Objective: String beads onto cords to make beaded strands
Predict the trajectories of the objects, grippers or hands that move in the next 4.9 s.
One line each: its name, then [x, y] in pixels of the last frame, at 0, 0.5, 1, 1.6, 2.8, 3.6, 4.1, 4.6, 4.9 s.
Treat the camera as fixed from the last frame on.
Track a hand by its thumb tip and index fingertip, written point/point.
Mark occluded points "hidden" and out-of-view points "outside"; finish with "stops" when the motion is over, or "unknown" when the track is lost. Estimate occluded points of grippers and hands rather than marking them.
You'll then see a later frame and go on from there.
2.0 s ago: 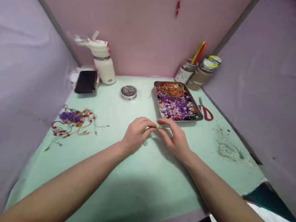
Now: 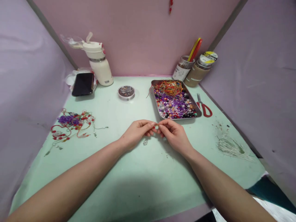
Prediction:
left hand: [157, 123]/[158, 127] [158, 130]/[158, 130] [160, 130]/[158, 132] [157, 127]/[155, 127] [154, 129]/[156, 131] [155, 130]/[158, 126] [157, 129]/[158, 129] [157, 129]/[156, 129] [161, 134]/[160, 135]

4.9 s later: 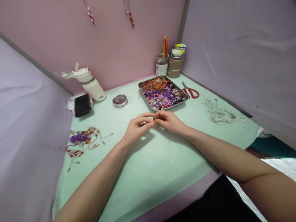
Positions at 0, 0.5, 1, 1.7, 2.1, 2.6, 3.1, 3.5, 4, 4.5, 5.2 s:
thin golden-tan cord: [154, 120] [149, 125] [149, 123] [152, 122] [150, 122] [150, 121] [149, 121] [150, 120] [152, 120] [157, 124] [155, 120]
left hand: [154, 124]/[155, 125] [147, 116]/[147, 117] [151, 120]/[151, 120] [149, 117]/[149, 118] [151, 118]/[152, 120] [145, 115]/[146, 116] [149, 119]/[150, 119] [150, 120]/[152, 119] [151, 122]/[154, 122] [156, 125]/[157, 125] [154, 121]/[155, 120]
right hand: [154, 120]/[155, 122] [154, 122]/[153, 120] [153, 126]/[149, 126] [157, 122]/[154, 117] [149, 124]/[149, 123] [147, 145]/[147, 146] [148, 123]/[153, 130] [149, 121]/[152, 128] [151, 120]/[152, 117] [171, 97]/[172, 100] [159, 114]/[155, 112]

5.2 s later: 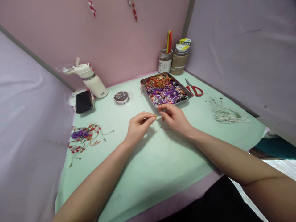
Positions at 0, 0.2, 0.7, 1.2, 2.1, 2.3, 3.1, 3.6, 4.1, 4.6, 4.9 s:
left hand: [156, 118]/[157, 118] [156, 118]/[157, 117] [154, 119]/[156, 116] [153, 118]/[154, 115] [154, 117]/[155, 117] [154, 118]/[155, 118] [155, 118]/[155, 119] [154, 118]/[153, 119] [151, 117]/[151, 118] [154, 119]/[155, 120] [154, 119]/[156, 119]
right hand: [161, 112]/[157, 110] [161, 112]/[158, 109] [157, 116]/[158, 115] [156, 117]/[157, 117] [157, 116]/[154, 113] [156, 117]/[156, 117] [162, 109]/[166, 112] [159, 112]/[161, 111] [158, 117]/[157, 120] [155, 117]/[157, 120] [154, 118]/[156, 122]

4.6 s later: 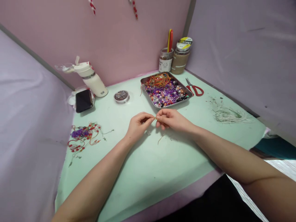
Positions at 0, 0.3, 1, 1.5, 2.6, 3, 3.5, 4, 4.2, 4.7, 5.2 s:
thin golden-tan cord: [157, 120] [159, 122] [158, 121] [159, 121] [152, 120] [152, 117] [152, 117] [153, 117] [153, 117] [158, 119] [159, 121]
left hand: [153, 119]/[155, 119] [154, 119]/[156, 119] [153, 117]/[153, 118] [156, 120]/[156, 120] [154, 116]/[153, 117] [148, 113]/[148, 114] [150, 116]/[151, 116] [151, 116]/[152, 116] [152, 117]/[153, 117] [158, 121]/[158, 122] [158, 121]/[158, 123]
right hand: [155, 117]/[157, 120] [154, 117]/[156, 121] [155, 118]/[156, 119] [156, 116]/[157, 119] [152, 127]/[149, 127] [153, 126]/[155, 130] [154, 127]/[157, 131] [153, 121]/[156, 126] [153, 117]/[157, 123] [158, 113]/[158, 113] [166, 101]/[167, 102]

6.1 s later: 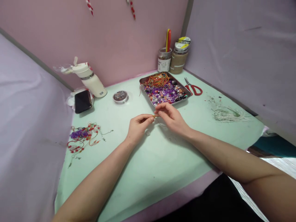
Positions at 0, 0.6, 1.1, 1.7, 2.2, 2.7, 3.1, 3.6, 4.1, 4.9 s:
thin golden-tan cord: [155, 117] [154, 116] [153, 115] [154, 116] [154, 116] [154, 117] [156, 116] [152, 114] [154, 114] [150, 123]
left hand: [154, 118]/[154, 117] [154, 118]/[155, 116] [151, 115]/[151, 113] [152, 115]/[151, 115] [153, 118]/[154, 118] [152, 117]/[152, 117] [153, 117]/[152, 117] [145, 112]/[144, 112] [142, 113]/[142, 112] [133, 128]/[135, 128]
right hand: [159, 112]/[157, 109] [156, 116]/[156, 116] [155, 117]/[155, 116] [156, 117]/[156, 116] [156, 118]/[155, 117] [158, 114]/[159, 117] [162, 110]/[164, 113] [160, 115]/[160, 117] [168, 115]/[165, 119] [168, 113]/[167, 117]

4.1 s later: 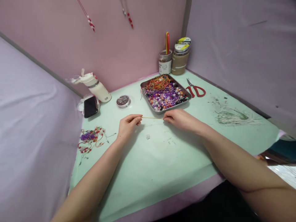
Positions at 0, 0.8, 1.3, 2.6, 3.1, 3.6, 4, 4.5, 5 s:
thin golden-tan cord: [153, 118] [149, 127] [149, 127] [145, 131] [146, 131] stops
small round silver charm: [148, 137] [148, 137] hidden [151, 128] [150, 129] [150, 130] stops
left hand: [141, 117]/[141, 116] [133, 132]/[135, 132] [151, 129]/[150, 122] [143, 131]/[145, 132] [144, 133]/[146, 134] stops
right hand: [167, 119]/[165, 123] [166, 117]/[165, 121] [156, 124]/[155, 128] [153, 129]/[151, 128] [152, 130]/[150, 129] [152, 131]/[150, 130] stops

